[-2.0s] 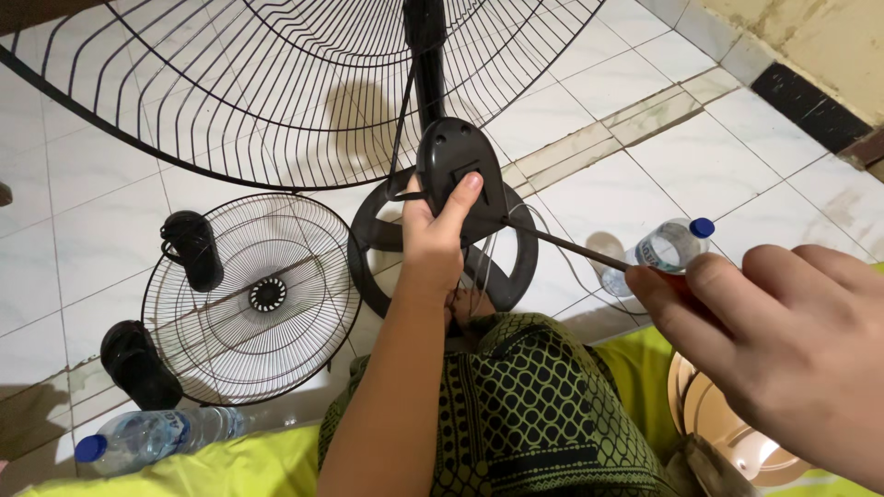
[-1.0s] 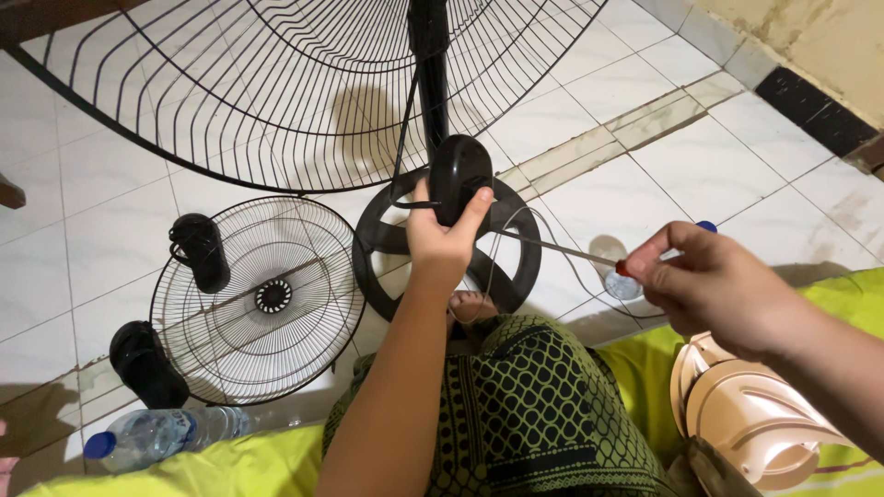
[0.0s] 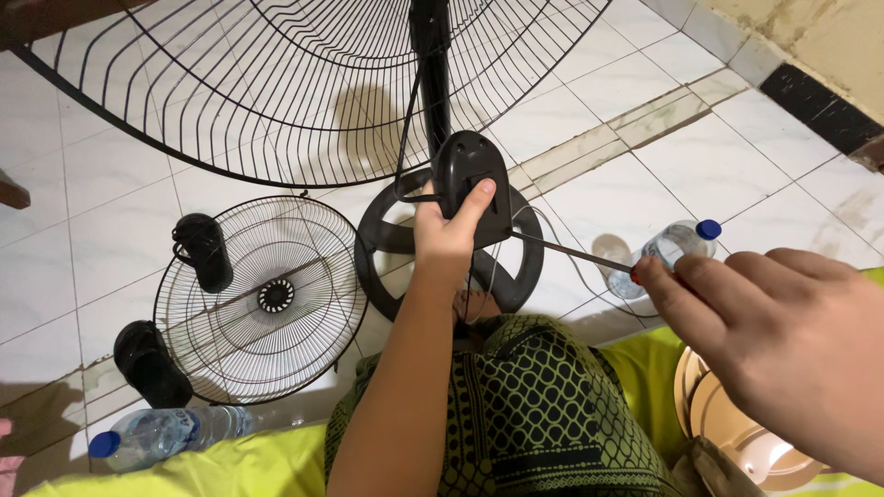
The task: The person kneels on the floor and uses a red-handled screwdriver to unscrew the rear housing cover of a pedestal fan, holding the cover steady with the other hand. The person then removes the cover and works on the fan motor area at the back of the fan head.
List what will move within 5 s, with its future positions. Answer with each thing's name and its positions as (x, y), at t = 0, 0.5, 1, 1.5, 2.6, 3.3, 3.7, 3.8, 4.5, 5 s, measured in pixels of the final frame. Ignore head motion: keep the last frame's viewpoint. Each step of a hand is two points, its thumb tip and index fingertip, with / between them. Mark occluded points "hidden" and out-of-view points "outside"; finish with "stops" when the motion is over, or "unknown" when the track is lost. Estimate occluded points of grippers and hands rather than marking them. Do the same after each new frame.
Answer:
red-handled screwdriver: (619, 268) (638, 262) (632, 263) (599, 271) (581, 264) (594, 253) (612, 251) (614, 254) (612, 257) (588, 260)
black plastic fan housing: (472, 188) (471, 187) (475, 185) (478, 185) (460, 172) (447, 179) (448, 183) (448, 182) (450, 184) (460, 184)
left hand: (486, 186)/(479, 170) (477, 184)/(475, 171) (481, 184)/(480, 168) (490, 184)/(484, 167) (484, 185)/(463, 160) (466, 181)/(447, 161) (448, 178)/(442, 164) (448, 179)/(442, 167) (453, 182)/(447, 163) (465, 183)/(461, 164)
right hand: (720, 325)/(652, 251) (744, 330)/(672, 251) (727, 321)/(662, 258) (663, 302)/(617, 266) (619, 270)/(603, 295) (615, 275)/(621, 263) (648, 287)/(640, 245) (655, 293)/(637, 246) (677, 307)/(635, 245) (684, 312)/(609, 246)

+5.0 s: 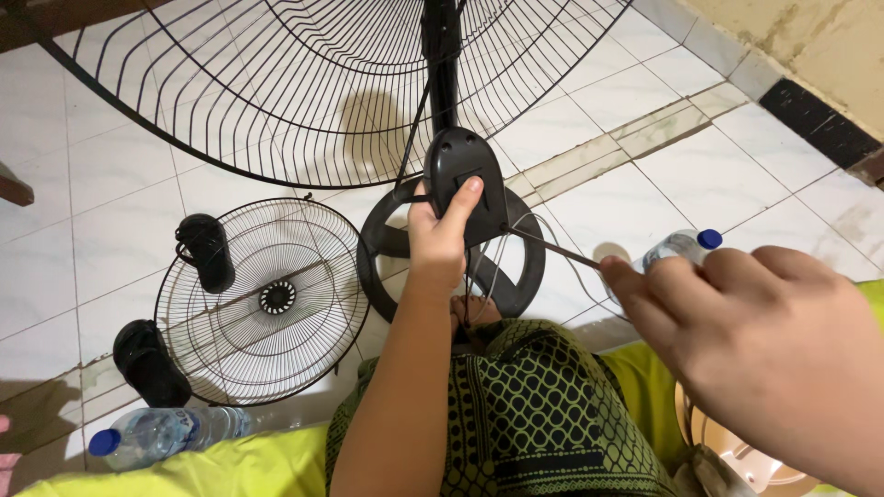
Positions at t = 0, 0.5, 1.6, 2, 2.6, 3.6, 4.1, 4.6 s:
red-handled screwdriver: (594, 264) (592, 266) (615, 275) (556, 198) (236, 426) outside outside outside
black plastic fan housing: (467, 185) (466, 182) (451, 176) (433, 213) (415, 236) (431, 274) (420, 288) (425, 285)
left hand: (472, 185)/(468, 166) (482, 184)/(471, 163) (466, 175)/(461, 167) (419, 202)/(435, 194) (404, 248)/(406, 230) (419, 284)/(418, 264) (411, 291)/(407, 273) (416, 292)/(403, 284)
right hand: (692, 318)/(616, 249) (667, 318)/(621, 249) (647, 307)/(650, 298) (514, 239)/(543, 248) (256, 410)/(240, 412) outside outside (191, 485)/(181, 479)

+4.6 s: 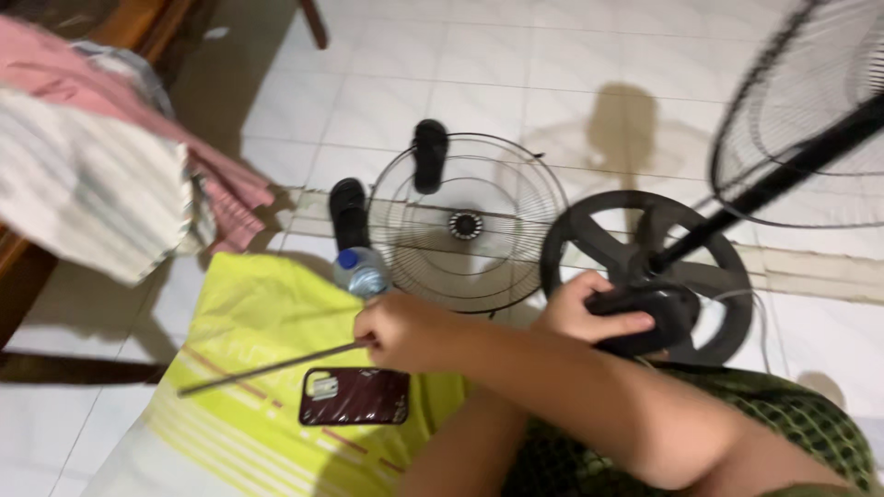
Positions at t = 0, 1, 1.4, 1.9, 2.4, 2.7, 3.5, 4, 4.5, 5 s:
red-handled screwdriver: (315, 356) outside outside outside (846, 276) (863, 272) outside outside outside outside
black plastic fan housing: (644, 318) (763, 355) (760, 356) (765, 355) (765, 357) (763, 354) (756, 320) (754, 313) (758, 316) (760, 317)
small silver screw: hidden (831, 354) (825, 345) (818, 337) hidden hidden hidden hidden hidden hidden
left hand: (634, 319)/(613, 302) (765, 380)/(755, 315) (764, 382)/(746, 316) (768, 379)/(757, 321) (765, 384)/(754, 329) (768, 361)/(703, 279) (787, 360)/(755, 277) (786, 347)/(748, 261) (793, 352)/(753, 264) (791, 351)/(754, 267)
right hand: (374, 355)/(367, 345) (857, 370)/(846, 359) (841, 355)/(840, 346) (836, 347)/(836, 344) (829, 345)/(832, 307) (827, 337)/(805, 305) outside outside outside outside

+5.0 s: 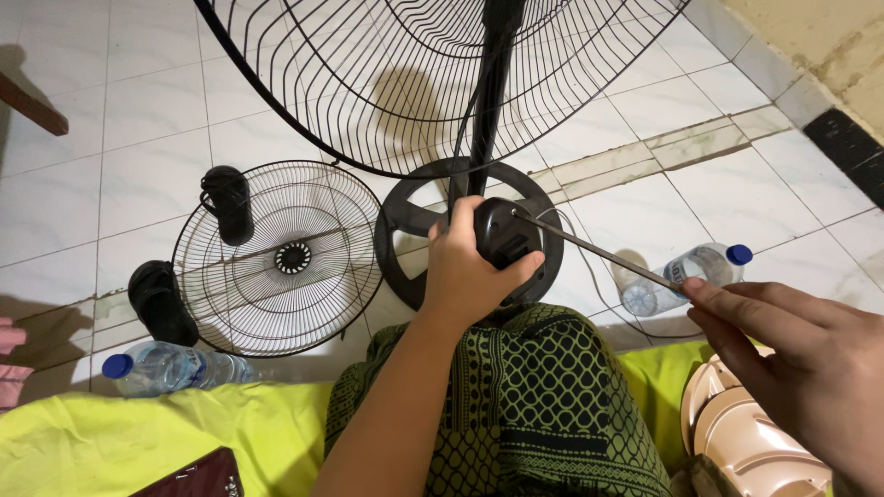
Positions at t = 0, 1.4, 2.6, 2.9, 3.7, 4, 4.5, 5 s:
red-handled screwdriver: (658, 279) (671, 286) (679, 286) (666, 299) (673, 309) (675, 299) (671, 303) (658, 294)
black plastic fan housing: (507, 243) (530, 269) stops
left hand: (535, 261)/(488, 203) (555, 288)/(520, 234) (561, 289)/(526, 232) (555, 284)/(516, 231) stops
right hand: (700, 313)/(694, 279) (754, 353)/(714, 284) (758, 358)/(728, 291) (713, 374)/(728, 318) (751, 369)/(706, 322) (752, 356)/(719, 316) (745, 366)/(692, 310) (746, 369)/(690, 300)

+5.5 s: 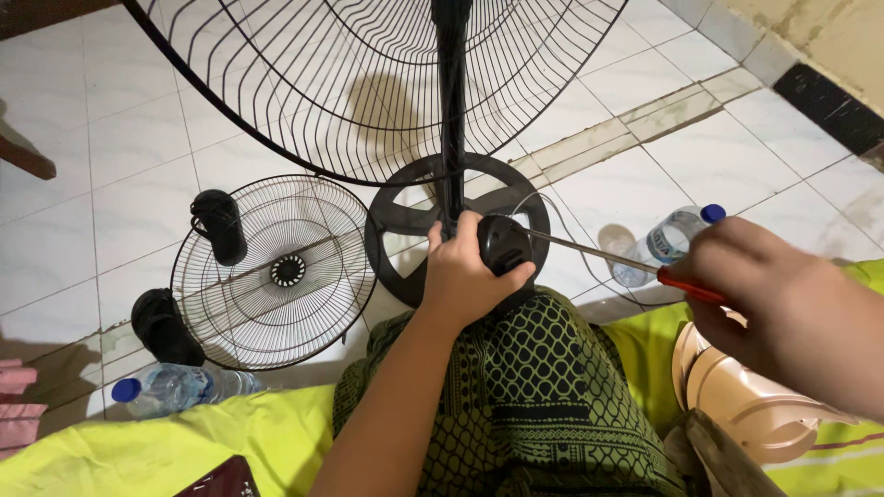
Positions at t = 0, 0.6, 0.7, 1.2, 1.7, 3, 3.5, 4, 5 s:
red-handled screwdriver: (638, 265) (642, 257) (646, 256) (641, 259) (651, 255) (736, 190) (645, 178) (576, 164) (659, 267)
black plastic fan housing: (506, 254) (506, 253) (502, 254) (513, 255) (509, 253) (500, 255) (515, 268) (519, 268) (510, 253)
left hand: (529, 269)/(485, 223) (529, 269)/(485, 226) (524, 271)/(481, 228) (537, 267)/(494, 224) (532, 267)/(488, 225) (520, 269)/(489, 212) (529, 301)/(507, 229) (544, 279)/(512, 228) (536, 258)/(496, 220)
right hand: (694, 309)/(683, 277) (676, 274)/(673, 261) (696, 259)/(686, 255) (726, 299)/(674, 238) (706, 259)/(703, 248) (805, 259)/(787, 232) (589, 282)/(628, 268) (541, 247)/(563, 236) (688, 295)/(683, 256)

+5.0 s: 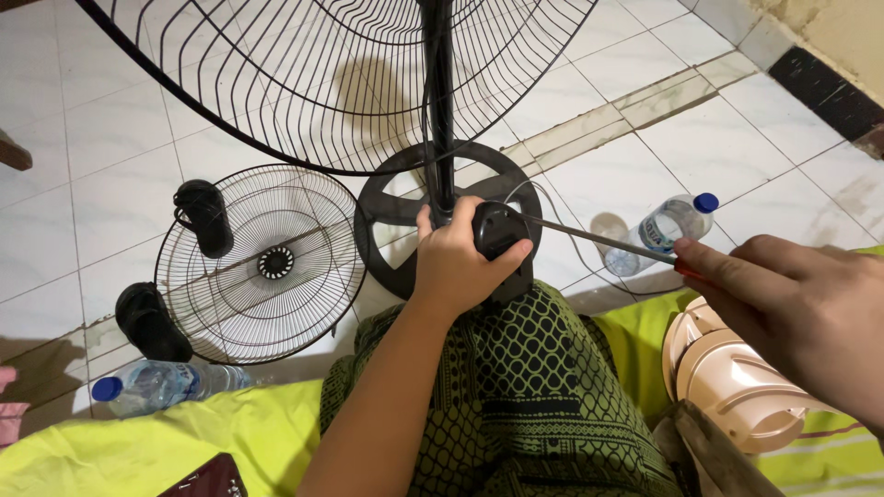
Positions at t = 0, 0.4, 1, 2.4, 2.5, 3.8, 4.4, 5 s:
red-handled screwdriver: (652, 255) (645, 256) (640, 233) (638, 245) (640, 244) (646, 244) (634, 248) (651, 255)
right hand: (682, 284)/(677, 243) (741, 314)/(668, 238) (672, 248)/(671, 225) (724, 281)/(672, 237) (705, 288)/(674, 243) (695, 237)/(696, 242) (730, 284)/(676, 233) (708, 295)/(698, 252)

